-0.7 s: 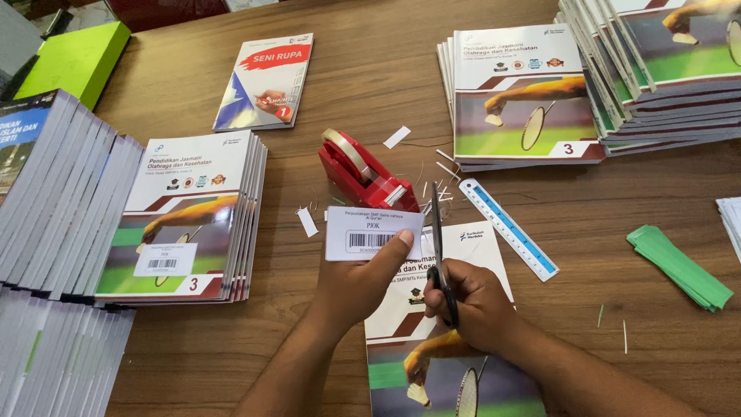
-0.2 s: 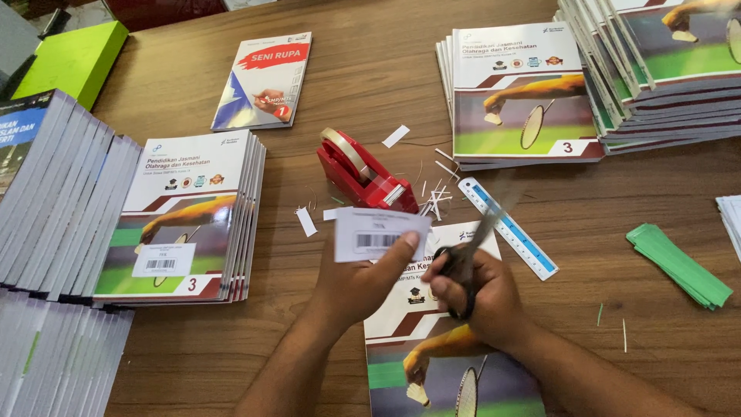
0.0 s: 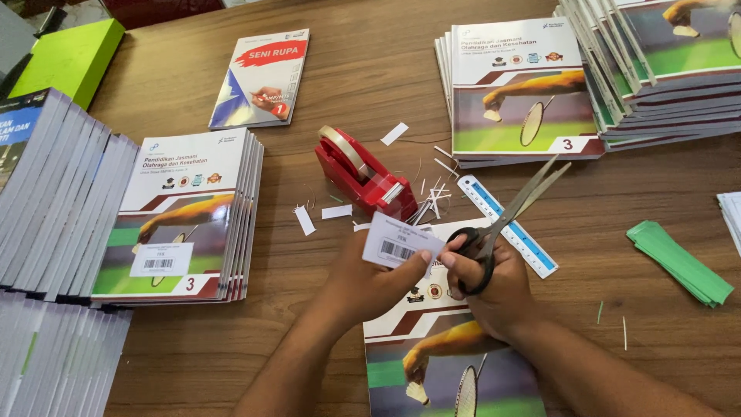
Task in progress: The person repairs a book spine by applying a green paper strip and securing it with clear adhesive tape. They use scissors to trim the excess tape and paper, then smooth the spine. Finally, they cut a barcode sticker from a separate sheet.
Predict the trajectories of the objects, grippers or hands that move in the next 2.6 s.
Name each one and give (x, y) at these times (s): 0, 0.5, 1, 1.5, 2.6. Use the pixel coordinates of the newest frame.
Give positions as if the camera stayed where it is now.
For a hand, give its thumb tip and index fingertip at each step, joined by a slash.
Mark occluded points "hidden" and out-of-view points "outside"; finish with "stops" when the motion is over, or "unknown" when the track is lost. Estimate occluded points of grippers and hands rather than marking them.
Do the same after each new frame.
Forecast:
black-handled scissors: (491, 234) (488, 233) (491, 232) (504, 227) (589, 240)
white barcode sticker: (402, 247) (405, 247) (377, 228) (411, 235) (431, 332)
left hand: (417, 259)/(423, 256) (424, 262)/(427, 265) (408, 236)/(406, 228) (427, 231)/(410, 202) outside/(357, 362)
right hand: (446, 257)/(455, 248) (446, 261)/(454, 249) (451, 259)/(457, 250) (494, 238)/(477, 201) (608, 261)/(633, 257)

